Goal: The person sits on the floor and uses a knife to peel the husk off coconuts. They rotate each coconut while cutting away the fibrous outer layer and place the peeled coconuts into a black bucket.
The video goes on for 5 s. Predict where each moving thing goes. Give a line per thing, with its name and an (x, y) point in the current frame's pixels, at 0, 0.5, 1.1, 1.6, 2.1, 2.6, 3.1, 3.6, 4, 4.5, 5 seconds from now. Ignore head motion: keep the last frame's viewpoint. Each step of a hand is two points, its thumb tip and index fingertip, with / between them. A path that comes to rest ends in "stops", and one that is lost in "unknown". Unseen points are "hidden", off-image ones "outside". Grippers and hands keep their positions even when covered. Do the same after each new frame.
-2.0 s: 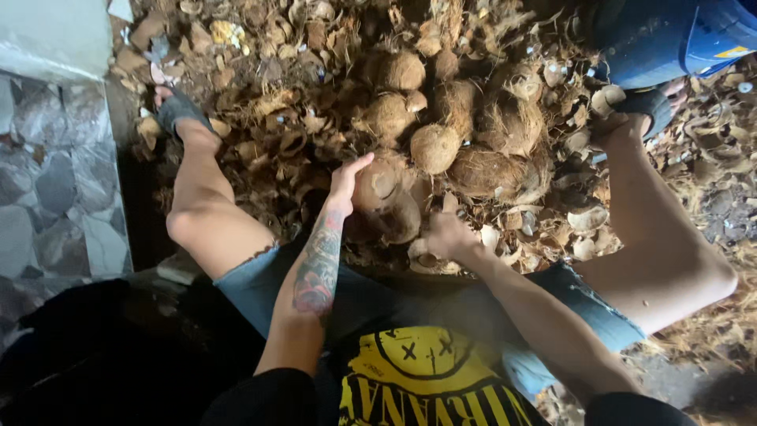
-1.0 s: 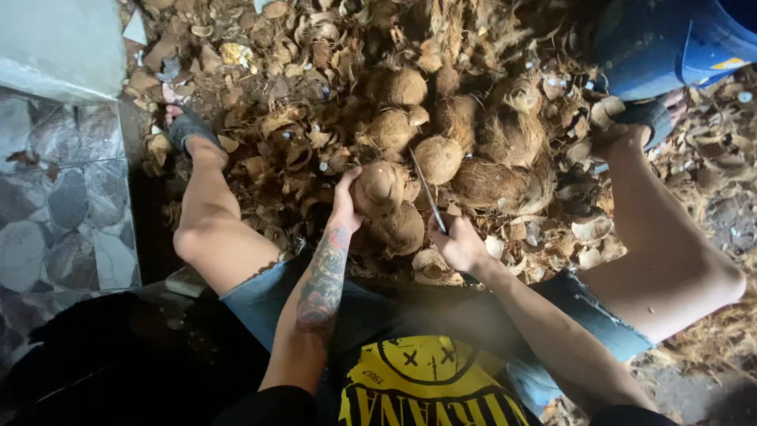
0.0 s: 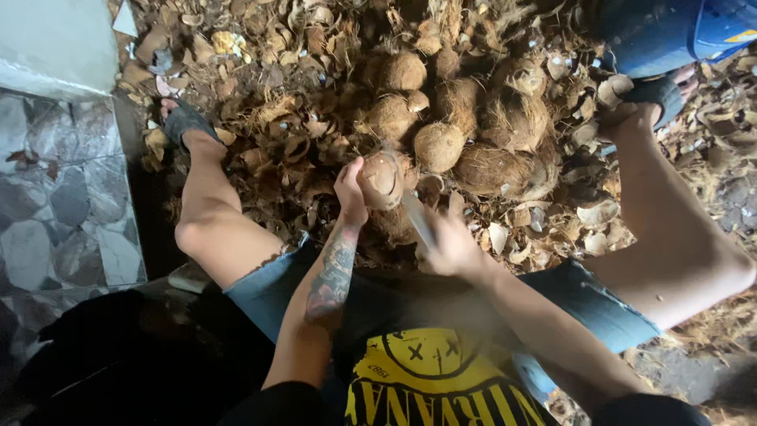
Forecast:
large knife with dark handle: (418, 220) (432, 196) (439, 192) (437, 207) (409, 193) (427, 192) (411, 206) (395, 220) (407, 200) (422, 203) (433, 177)
right hand: (426, 241)/(425, 219) (432, 220)/(427, 231) (434, 227)/(434, 208) (442, 251)/(429, 247) (424, 238)/(424, 241) (429, 231)/(440, 229) (432, 234)/(435, 232) (426, 246)/(423, 237) (419, 245)/(418, 229) (425, 231)/(426, 237) (435, 236)/(421, 231)

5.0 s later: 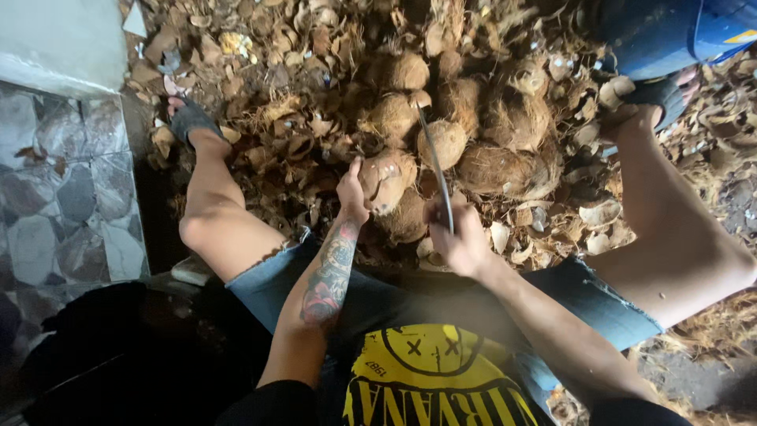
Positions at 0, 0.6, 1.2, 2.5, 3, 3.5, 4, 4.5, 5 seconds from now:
large knife with dark handle: (436, 172) (443, 189) (425, 179) (455, 177) (452, 220) (406, 201) (413, 200) (437, 247) (430, 200)
left hand: (360, 151)/(365, 164) (380, 149)/(368, 159) (371, 148)/(360, 155) (369, 159)/(363, 161) (362, 153)/(363, 164) (368, 153)/(357, 164) (376, 144)/(368, 163) (368, 140)/(369, 159) (370, 155)/(362, 167)
right hand: (437, 230)/(424, 225) (435, 218)/(441, 236) (434, 226)/(425, 227) (443, 235)/(428, 227) (440, 251)/(427, 248) (423, 236)/(424, 245) (417, 231)/(423, 245) (424, 245)/(420, 235) (431, 217)/(437, 228)

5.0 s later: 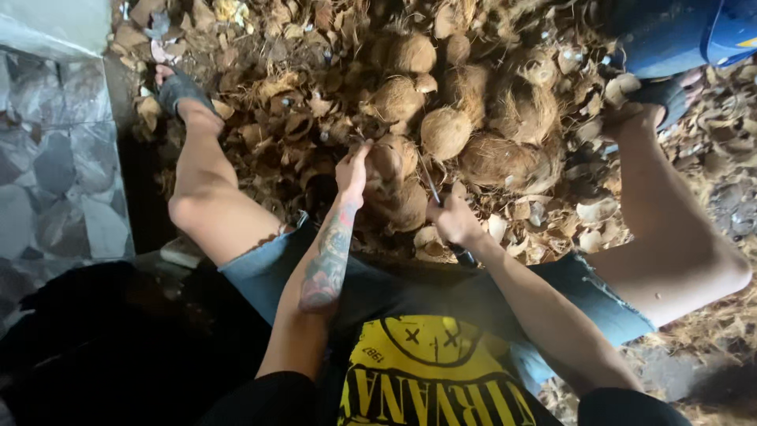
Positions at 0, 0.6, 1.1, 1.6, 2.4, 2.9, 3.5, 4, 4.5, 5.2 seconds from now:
large knife with dark handle: (432, 189) (409, 184) (422, 172) (492, 255) (460, 165) (471, 199) (433, 176) (444, 174) (403, 199) (438, 217)
left hand: (375, 140)/(363, 152) (372, 126)/(364, 140) (372, 133)/(363, 144) (366, 137)/(359, 148) (381, 141)/(378, 150) (379, 131)/(368, 137) (368, 137)/(366, 138) (371, 130)/(358, 150) (371, 135)/(359, 156) (376, 131)/(374, 140)
right hand: (432, 207)/(437, 219) (425, 231)/(427, 213) (429, 218)/(424, 218) (439, 239)/(441, 241) (447, 208)/(438, 205) (448, 238)/(433, 230) (414, 222)/(419, 220) (444, 216)/(431, 213) (423, 239)/(421, 218) (435, 246)/(427, 239)

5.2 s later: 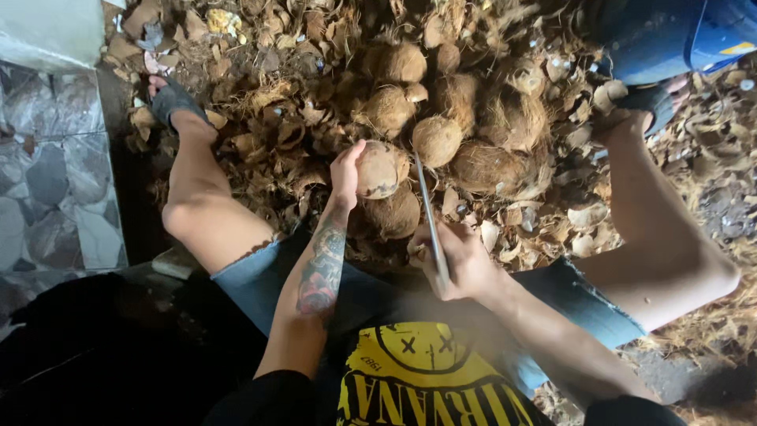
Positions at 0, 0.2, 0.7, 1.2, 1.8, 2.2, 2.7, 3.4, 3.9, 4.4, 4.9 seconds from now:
large knife with dark handle: (431, 225) (411, 192) (437, 177) (447, 232) (424, 191) (421, 183) (423, 180) (406, 192) (410, 198) (409, 189) (438, 195)
left hand: (369, 139)/(367, 148) (373, 139)/(366, 150) (357, 144)/(356, 155) (363, 137)/(358, 150) (367, 148)/(361, 154) (360, 138)/(358, 149) (352, 143)/(354, 151) (363, 139)/(359, 148) (362, 140)/(362, 151) (352, 142)/(358, 158) (351, 139)/(348, 152)
right hand: (428, 253)/(420, 246) (412, 224)/(418, 221) (413, 214)/(403, 213) (430, 244)/(420, 239) (423, 223)/(424, 229) (429, 233)/(424, 234) (428, 205)/(430, 218) (419, 224)/(417, 227) (414, 240)/(412, 246) (417, 229)/(423, 237) (419, 243)/(404, 244)

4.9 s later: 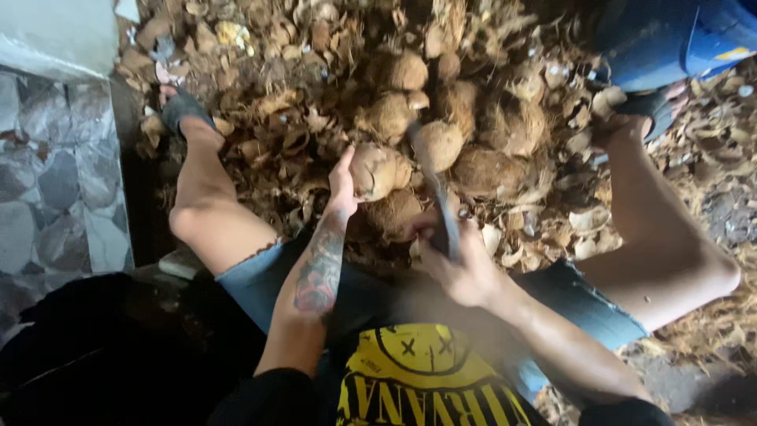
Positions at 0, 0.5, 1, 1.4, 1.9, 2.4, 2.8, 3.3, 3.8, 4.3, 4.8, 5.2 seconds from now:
partly shelled brown coconut: (377, 172) (377, 180) (378, 185) (368, 190) (373, 187) (379, 186) (377, 186) (375, 180) (376, 185) (375, 179) stops
large knife with dark handle: (439, 199) (425, 197) (423, 194) (422, 192) (413, 189) (428, 201) (420, 218) (411, 235) (415, 223) (442, 194) (476, 158) (430, 223)
left hand: (355, 149)/(352, 161) (361, 149)/(359, 156) (371, 156)/(369, 158) (364, 165)/(354, 173) (357, 156)/(355, 167) (369, 156)/(371, 158) (364, 159)/(361, 162) (359, 156)/(359, 159) (349, 153)/(355, 157) (359, 152)/(359, 159) (364, 153)/(365, 163) (360, 161)/(360, 162)
right hand: (422, 246)/(407, 247) (434, 221)/(440, 228) (422, 232)/(423, 217) (423, 228)/(437, 226) (422, 228)/(424, 234) (437, 245)/(426, 243) (426, 236)/(421, 236) (418, 249)/(414, 233) (418, 244)/(414, 235) (421, 229)/(414, 230) (448, 220)/(440, 210) (426, 238)/(417, 232)

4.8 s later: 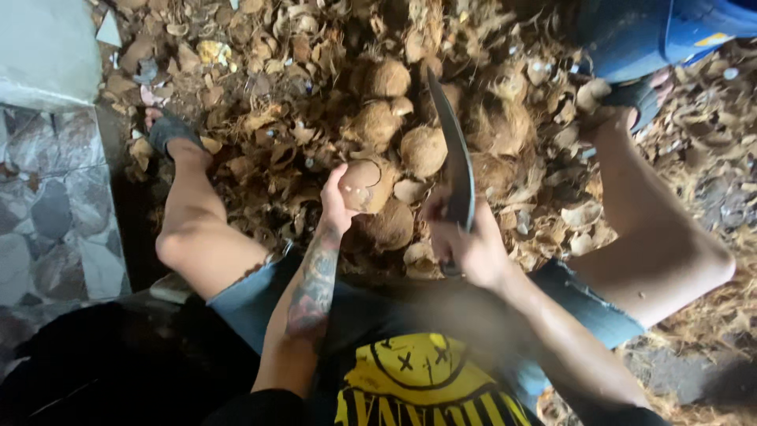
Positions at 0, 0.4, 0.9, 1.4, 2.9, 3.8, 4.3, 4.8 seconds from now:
large knife with dark handle: (455, 160) (417, 226) (407, 209) (394, 195) hidden (400, 219) (416, 195) (409, 185)
left hand: (348, 159)/(351, 168) (346, 167)/(346, 167) (337, 168)/(342, 169) (337, 169)/(341, 171) (343, 164)/(349, 166) (338, 163)/(337, 162) (333, 166)/(335, 166) (342, 170)/(341, 166)
right hand: (433, 224)/(424, 215) (415, 242)/(405, 237) (408, 242)/(401, 244) (403, 237)/(408, 246) (416, 239)/(426, 235) (406, 248)/(400, 230) (411, 238)/(395, 235) (405, 221)/(409, 230)

